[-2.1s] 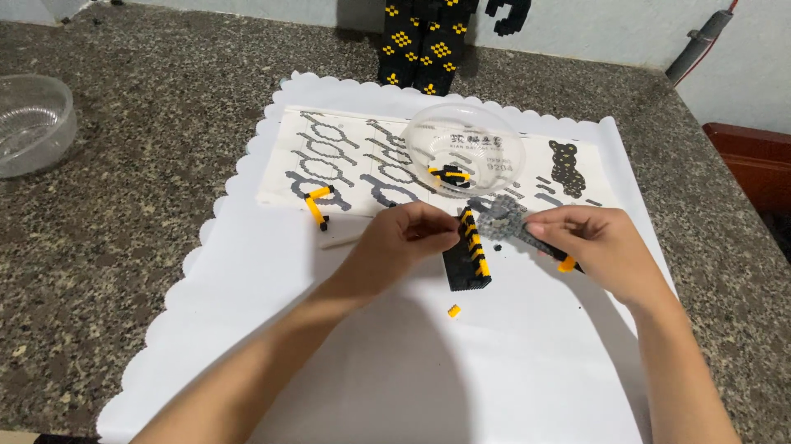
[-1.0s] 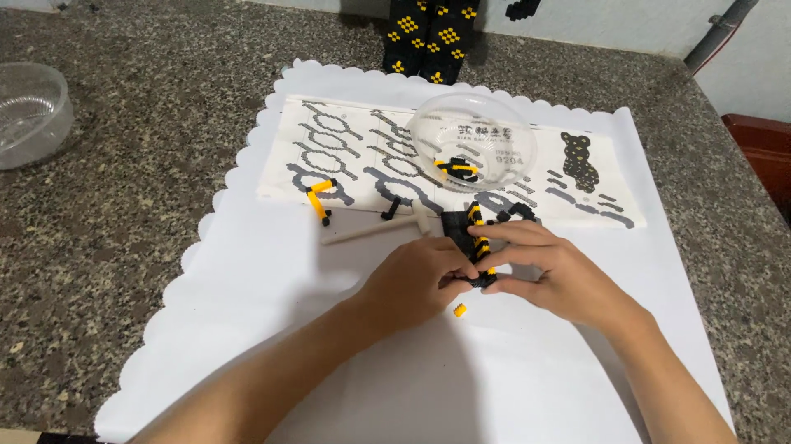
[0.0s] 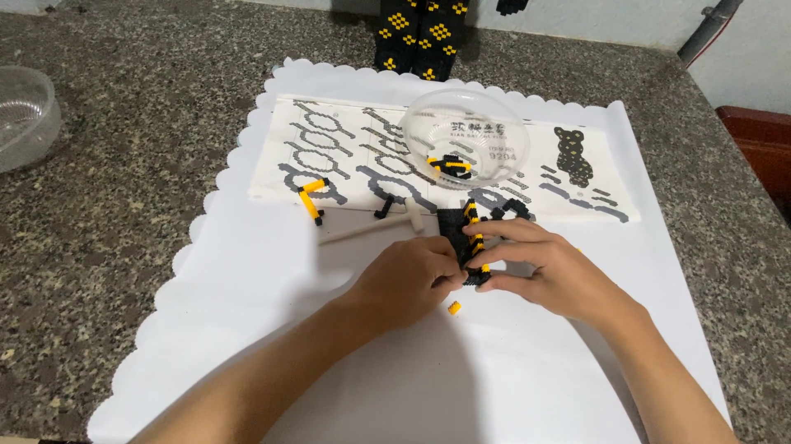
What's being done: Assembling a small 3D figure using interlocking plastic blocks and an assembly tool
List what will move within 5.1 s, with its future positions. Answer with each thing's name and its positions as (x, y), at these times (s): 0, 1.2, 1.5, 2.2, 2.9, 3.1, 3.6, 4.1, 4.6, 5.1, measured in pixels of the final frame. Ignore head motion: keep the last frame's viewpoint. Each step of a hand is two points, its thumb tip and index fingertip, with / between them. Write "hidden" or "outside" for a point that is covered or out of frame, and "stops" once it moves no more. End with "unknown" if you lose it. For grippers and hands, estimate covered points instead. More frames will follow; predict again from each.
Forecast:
long black wrench-shaped block piece with yellow band: (517, 210) (517, 210) (517, 210) (517, 210) (556, 255) (555, 254) (545, 256) (536, 265) (522, 269) (563, 251)
small white plastic hammer: (373, 227) (437, 259) (463, 273) (447, 272) (400, 256) (384, 251) (339, 237) stops
left hand: (453, 278)/(453, 284) (409, 221)/(412, 216) (457, 270)/(457, 281) (446, 268)/(448, 283) (401, 233)/(414, 238) (404, 231)/(414, 241) (460, 241)/(475, 228) (461, 233)/(473, 220) (462, 239)/(472, 229) (465, 239)/(466, 232)
right hand: (481, 287)/(470, 266) (476, 296)/(458, 259) (474, 301)/(461, 236) (473, 300)/(459, 239) (543, 266)/(546, 236) (543, 264)/(540, 234) (536, 262)/(517, 243) (527, 278)/(509, 255) (517, 287)/(498, 263) (550, 243)/(533, 223)

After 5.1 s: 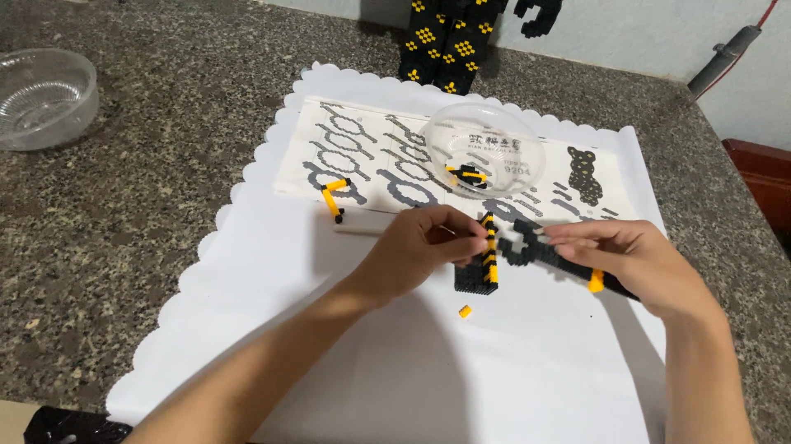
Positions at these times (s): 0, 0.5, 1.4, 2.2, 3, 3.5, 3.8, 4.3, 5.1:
small white plastic hammer: (368, 229) (368, 229) (368, 229) (368, 229) (425, 227) (460, 241) (501, 241) (488, 250) (493, 252)
left hand: (483, 243)/(483, 238) (472, 279)/(485, 272) (465, 287)/(474, 281) (465, 289)/(465, 292) (417, 230)/(411, 219) (440, 256)/(441, 253) (471, 267)/(473, 267) (459, 272)/(459, 276) (461, 279)/(457, 277)
right hand: (561, 255)/(545, 235) (528, 257)/(521, 226) (485, 301)/(477, 273) (486, 301)/(476, 273) (486, 303)/(474, 267) (478, 302)/(472, 245) (480, 304)/(478, 233) stops

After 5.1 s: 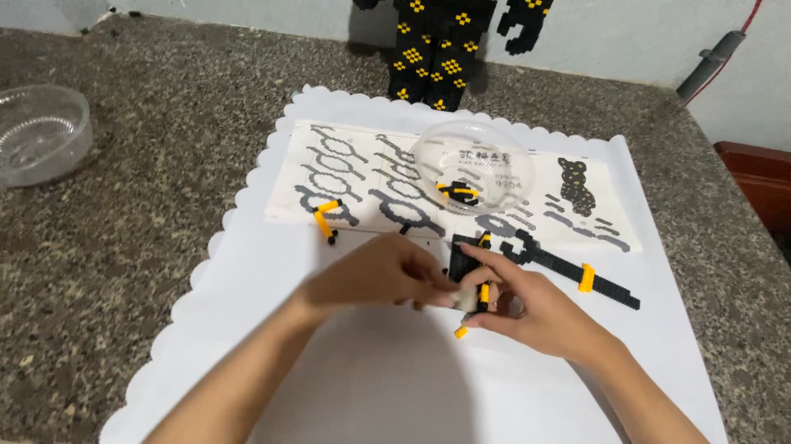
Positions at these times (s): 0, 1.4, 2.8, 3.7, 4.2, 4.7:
black block plate with yellow lettering: (470, 271) (468, 276) (469, 287) (468, 297) stops
small white plastic hammer: (457, 296) (439, 229) (454, 275) (384, 210) (373, 215) (362, 219)
short black block strip: (400, 235) (400, 235) (400, 235) (400, 235) (410, 235) (462, 249)
left hand: (451, 301)/(448, 299) (437, 238)/(436, 231) (450, 274)/(455, 275) (375, 209)/(379, 209) (408, 238)/(415, 225) (461, 252)/(459, 245)
right hand: (474, 325)/(464, 248) (482, 323)/(469, 255) (501, 295)/(484, 269) (516, 286)/(496, 280) (508, 279)/(487, 276) (499, 275)/(483, 252)

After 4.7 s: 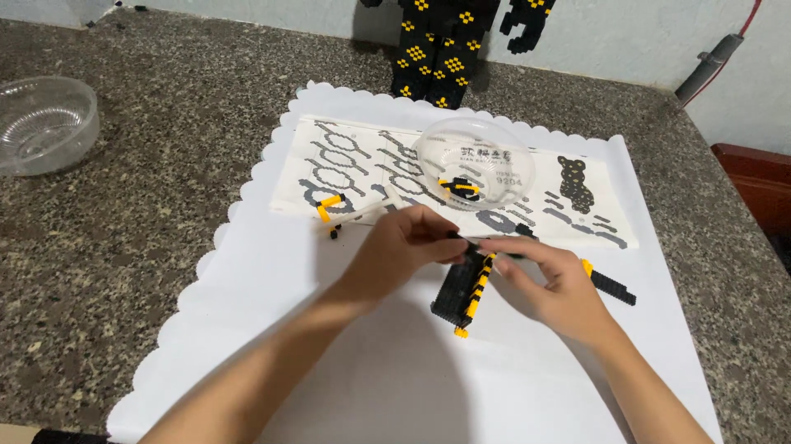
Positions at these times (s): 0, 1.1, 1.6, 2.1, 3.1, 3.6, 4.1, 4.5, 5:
long black wrench-shaped block piece with yellow band: (587, 271) (587, 271) (552, 263) (551, 269) (546, 277) (554, 254) (582, 273) stops
short black block strip: (462, 241) (471, 242) hidden hidden hidden (398, 231) stops
left hand: (460, 244)/(459, 238) (463, 239)/(468, 234) (417, 227)/(423, 223) (464, 241)/(468, 239) (474, 252)/(477, 242) (459, 293)/(467, 287) (461, 291)/(471, 293) (454, 297)/(466, 303) (447, 305)/(460, 311)
right hand: (498, 267)/(483, 245) (512, 257)/(504, 235) (535, 269)/(536, 248) (546, 257)/(535, 239) (534, 271)/(523, 253) (553, 238)/(554, 219) (475, 315)/(460, 294) (466, 332)/(454, 265) (472, 323)/(458, 253)

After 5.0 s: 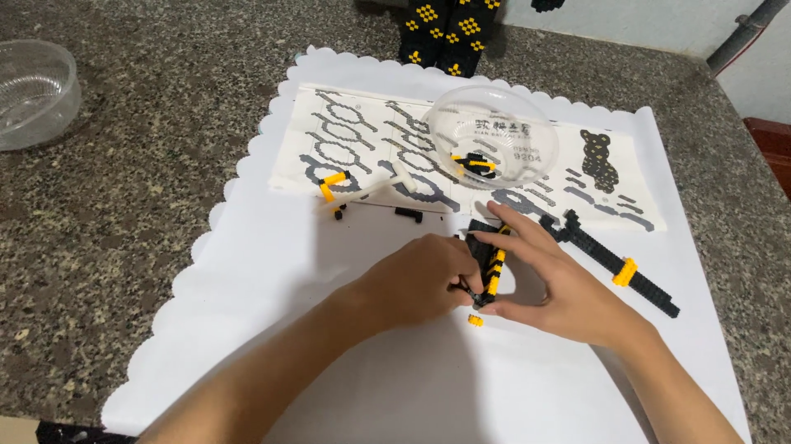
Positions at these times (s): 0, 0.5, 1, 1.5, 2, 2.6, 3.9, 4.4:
small white plastic hammer: (371, 189) (371, 189) (371, 189) (371, 189) (371, 189) (371, 189) (476, 275) (488, 284)
left hand: (460, 292)/(473, 299) (468, 292)/(468, 298) (469, 291)/(467, 300) (465, 290)/(468, 304) (461, 287)/(468, 307) (458, 299)/(454, 313) (465, 280)/(475, 288) (483, 288)/(482, 298)
right hand: (487, 312)/(473, 237) (485, 311)/(467, 245) (487, 311)/(464, 254) (487, 311)/(465, 249) (487, 311)/(464, 251) (484, 313)/(461, 258) (481, 307)/(470, 237) (484, 309)/(474, 243)

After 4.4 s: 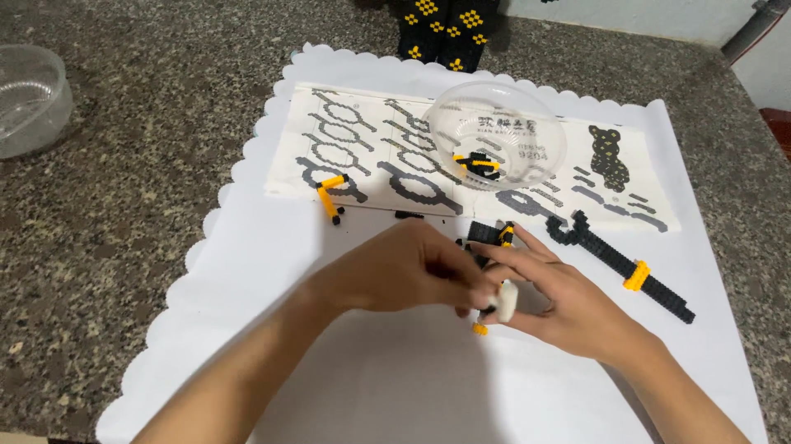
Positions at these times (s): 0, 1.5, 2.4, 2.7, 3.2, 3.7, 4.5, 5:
black block plate with yellow lettering: (491, 259) (489, 282) (491, 284) (490, 282) (487, 281) (486, 279) (483, 278) (482, 274)
small white plastic hammer: (492, 300) (466, 235) (457, 219) (357, 240) stops
left hand: (488, 300)/(486, 311) (470, 233)/(478, 227) (441, 217)/(455, 213) (450, 231)/(456, 224) (466, 235)/(460, 239) (468, 237)/(460, 240) (474, 233)/(490, 216) (471, 230)/(491, 205)
right hand: (489, 318)/(478, 250) (504, 328)/(496, 219) (503, 330)/(490, 222) (505, 340)/(500, 215) (492, 349)/(502, 213) (488, 350)/(497, 218) (486, 344)/(499, 210) (477, 337)/(506, 200)

